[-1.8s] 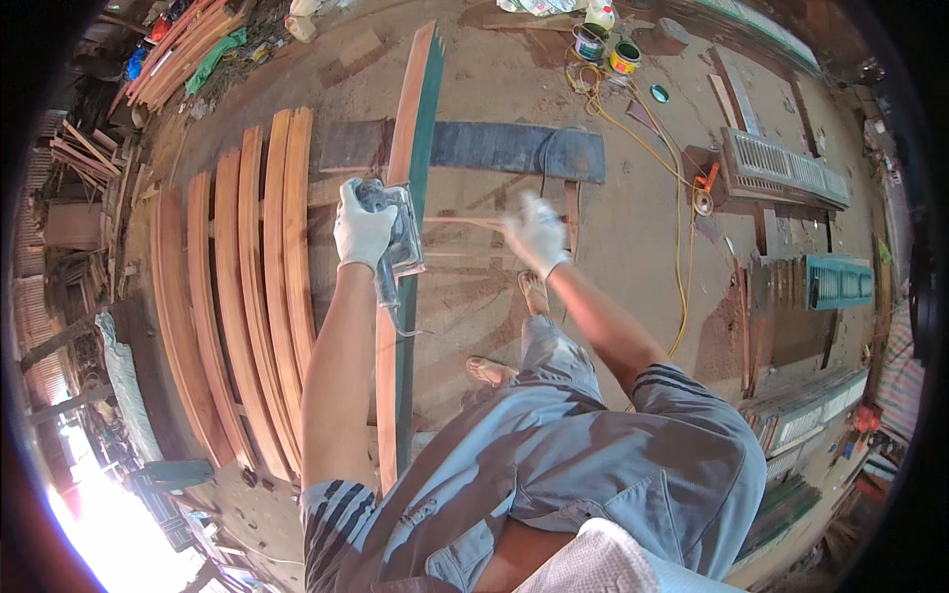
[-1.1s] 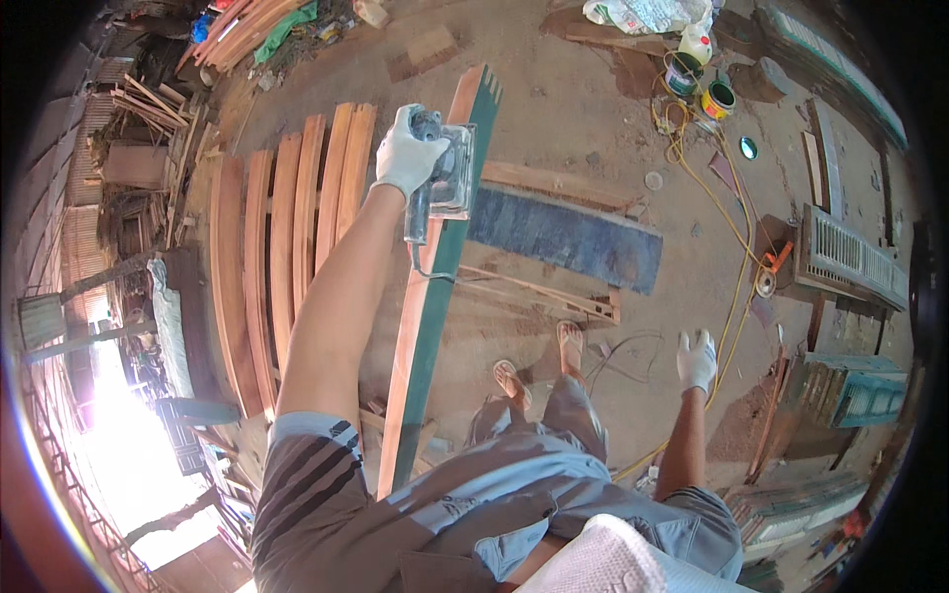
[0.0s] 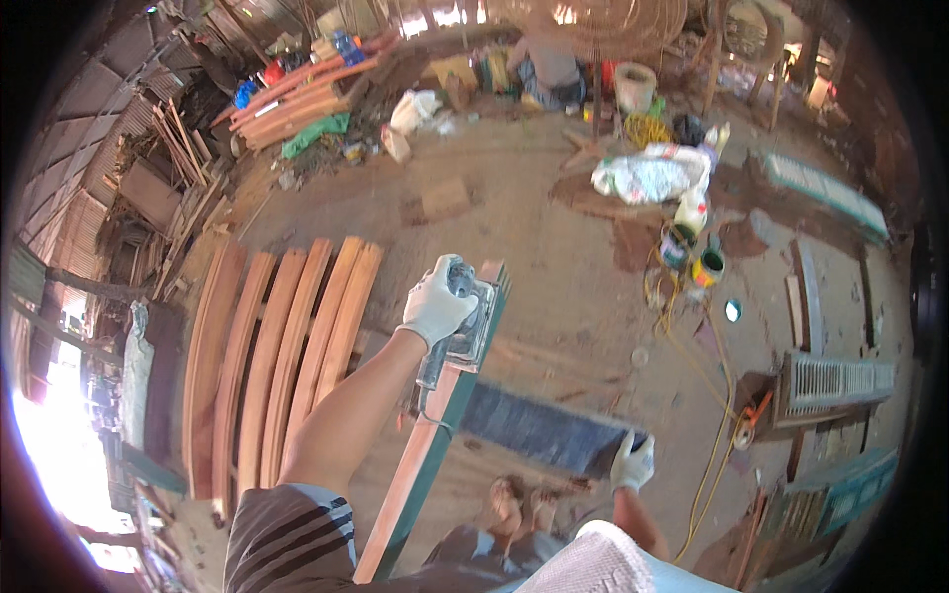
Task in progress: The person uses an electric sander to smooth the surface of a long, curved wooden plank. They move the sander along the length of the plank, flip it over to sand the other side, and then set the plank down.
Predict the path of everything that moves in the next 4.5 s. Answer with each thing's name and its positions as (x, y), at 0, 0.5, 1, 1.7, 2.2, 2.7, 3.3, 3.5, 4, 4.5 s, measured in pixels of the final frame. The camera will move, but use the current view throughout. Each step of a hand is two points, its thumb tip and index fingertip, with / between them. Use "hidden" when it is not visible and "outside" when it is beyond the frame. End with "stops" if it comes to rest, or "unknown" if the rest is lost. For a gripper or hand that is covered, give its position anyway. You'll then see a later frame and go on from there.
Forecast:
electric sander: (464, 326) (441, 364) (455, 327) (427, 421) (368, 537) (411, 433) (466, 290) (475, 281) (424, 426) (361, 555)
left hand: (472, 299)/(453, 263) (455, 333)/(437, 297) (469, 290)/(448, 255) (436, 406)/(412, 358) (368, 548)/(343, 514) (412, 427)/(387, 388) (493, 251)/(469, 223) (510, 244)/(481, 216) (434, 416)/(418, 367) (366, 570)/(338, 540)

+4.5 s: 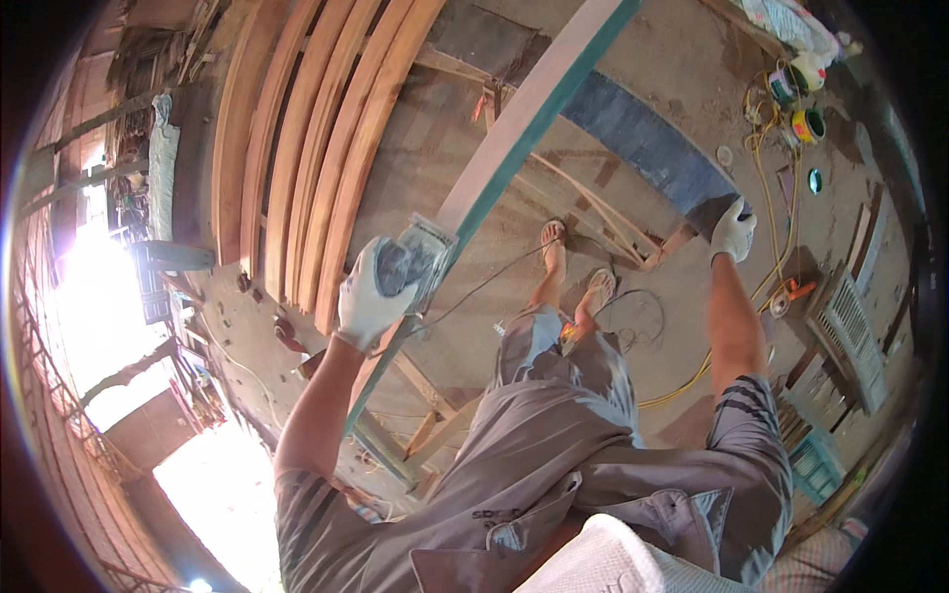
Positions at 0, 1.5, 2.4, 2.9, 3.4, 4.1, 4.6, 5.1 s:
electric sander: (411, 264) outside (386, 299) (369, 347) (435, 221) outside (599, 30) (434, 249)
left hand: (413, 285)/(386, 241) outside (387, 324)/(365, 291) (373, 367)/(351, 341) (439, 242)/(413, 208) outside (634, 11)/outside (467, 250)/(444, 227)
right hand: (739, 196)/(748, 213) (736, 208)/(741, 223) (747, 187)/(759, 205) (750, 188)/(763, 210) (745, 198)/(754, 216) (737, 202)/(744, 219) (742, 201)/(751, 218) (745, 181)/(752, 192)

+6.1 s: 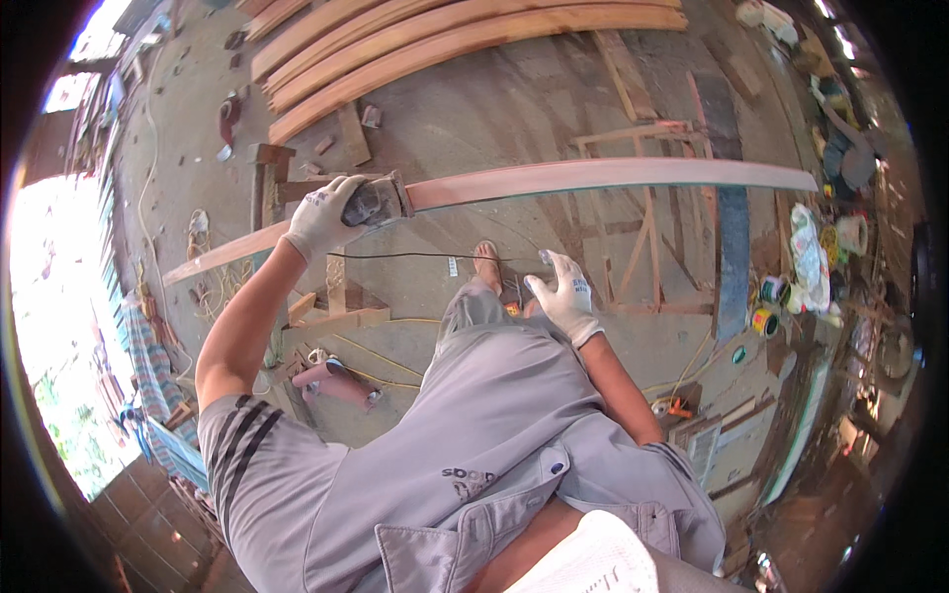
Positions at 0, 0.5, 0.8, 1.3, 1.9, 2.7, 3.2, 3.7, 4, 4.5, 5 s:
electric sander: (377, 202) (573, 167) (644, 162) (490, 188) (262, 247) (491, 189) (294, 228) (276, 237) (367, 198) (519, 180) (311, 216)
left hand: (362, 223)/(362, 180) (609, 179)/(608, 144) (696, 180)/(697, 127) (462, 204)/(461, 188) (256, 254)/(254, 246) (460, 203)/(458, 200) (278, 238)/(278, 230) (252, 239)/(250, 233) (342, 215)/(339, 203) (488, 189)/(486, 180) (299, 223)/(298, 214)
right hand: (529, 280)/(544, 253) (616, 208)/(640, 147) (685, 179)/(687, 142) (511, 200)/(507, 157) (275, 250)/(269, 225) (505, 209)/(501, 160) (303, 237)/(299, 205) (263, 237)/(264, 208) (374, 216)/(367, 179) (522, 205)/(519, 161) (317, 232)/(317, 202)

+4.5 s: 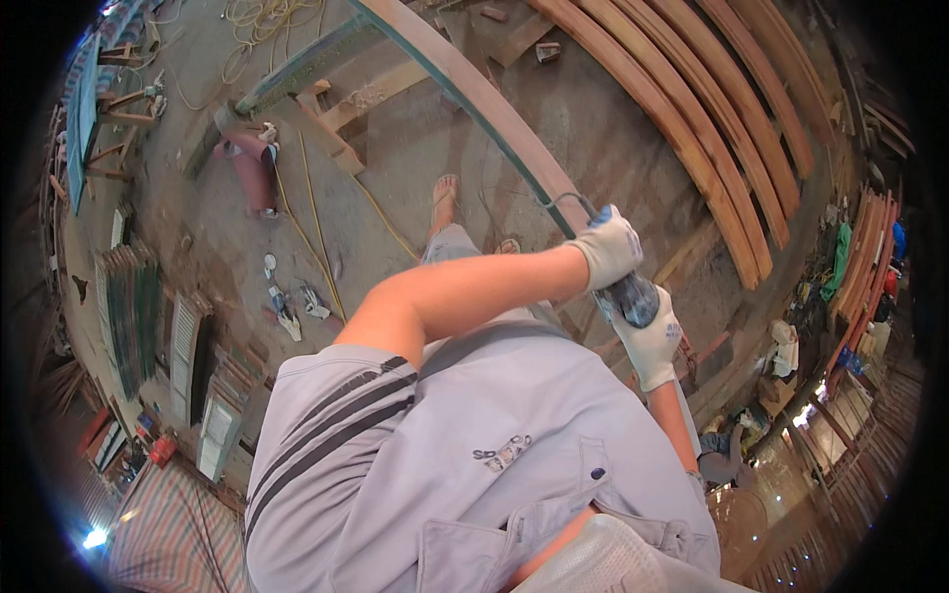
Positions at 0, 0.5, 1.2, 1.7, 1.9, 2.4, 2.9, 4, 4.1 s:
electric sander: (629, 291) (495, 84) outside (512, 80) (484, 67) outside outside outside outside
left hand: (604, 261)/(609, 254) (470, 65)/(479, 60) outside (474, 114)/(473, 108) (498, 119)/(479, 112) (480, 71)/(468, 53) (242, 116)/(241, 124) (245, 110)/(250, 117) (246, 111)/(251, 117)
right hand: (612, 307)/(644, 285) (487, 105)/(521, 89) outside (521, 86)/(539, 45) (508, 69)/(519, 33) (392, 1)/outside outside outside outside

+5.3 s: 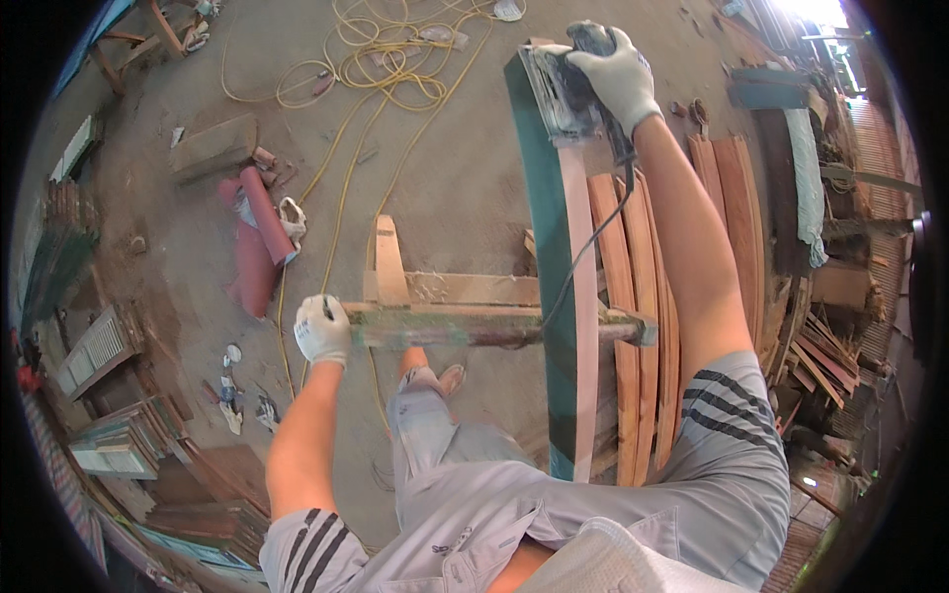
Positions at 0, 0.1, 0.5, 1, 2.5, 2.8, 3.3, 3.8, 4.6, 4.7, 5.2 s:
electric sander: (572, 89) (564, 61) (570, 82) (601, 243) (605, 401) (597, 239) (560, 53) (592, 243) (589, 484) (595, 460) (601, 312)
left hand: (331, 299)/(329, 305) (332, 301)/(330, 308) (335, 292)/(333, 301) (328, 288)/(328, 299) (320, 282)/(316, 290) (323, 288)/(321, 298) (323, 303)/(325, 309) (321, 282)/(311, 282) (484, 385)/(484, 363) (509, 384)/(513, 359) (639, 301)/(625, 292)
right hand: (571, 54)/(598, 35) (560, 21)/(589, 6) (574, 54)/(611, 32) (610, 235)/(639, 192) (605, 412)/(642, 379) (602, 233)/(633, 192) outside (600, 240)/(628, 201) (583, 499)/(613, 480) (589, 475)/(619, 453) (584, 333)/(603, 313)

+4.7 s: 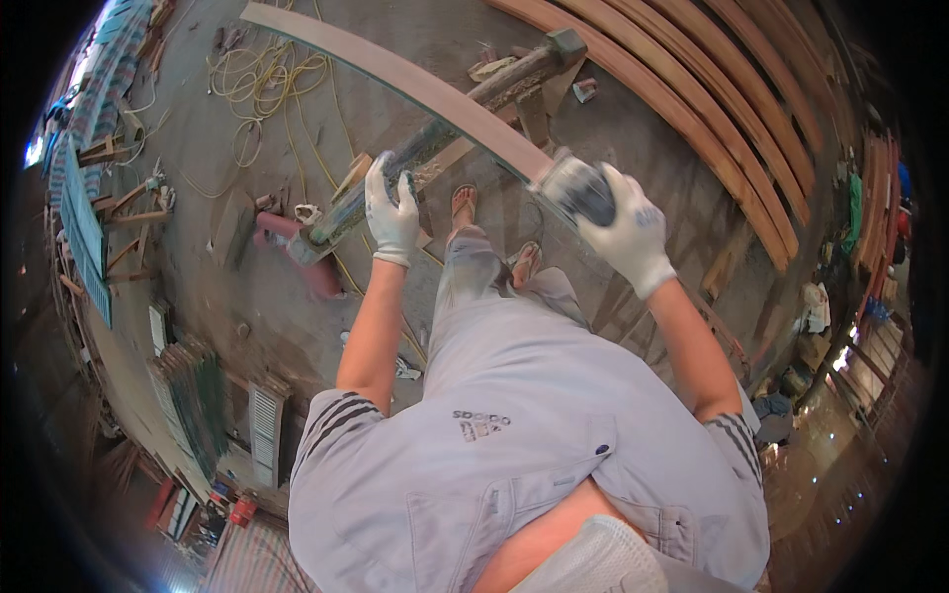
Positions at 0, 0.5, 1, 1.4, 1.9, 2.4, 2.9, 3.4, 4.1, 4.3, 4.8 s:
electric sander: (575, 190) (387, 63) (631, 261) (613, 237) (428, 83) (552, 177) (585, 232) (597, 243) (704, 406) (646, 438) (487, 447)
long wooden plank with a green side: (526, 159) (526, 159) (526, 159) (526, 159) (526, 159) (526, 159) (526, 159) (526, 159) (666, 300) (662, 296) (645, 289)
left hand: (409, 174)/(394, 154) (396, 27)/(406, 32) (616, 261)/(619, 210) (423, 130)/(421, 84) (410, 57)/(422, 44) (546, 161)/(551, 152) (580, 198)/(584, 196) (589, 201)/(588, 206) (665, 313)/(690, 303) (662, 312)/(688, 301) (666, 325)/(689, 310)
right hand: (586, 214)/(602, 165) (388, 87)/(405, 60) (627, 286)/(655, 248) (619, 269)/(645, 228) (427, 106)/(435, 60) (542, 206)/(559, 150) (571, 238)/(598, 204) (594, 266)/(620, 238) (688, 421)/(694, 419) (631, 447)/(631, 445) (488, 451)/(491, 448)

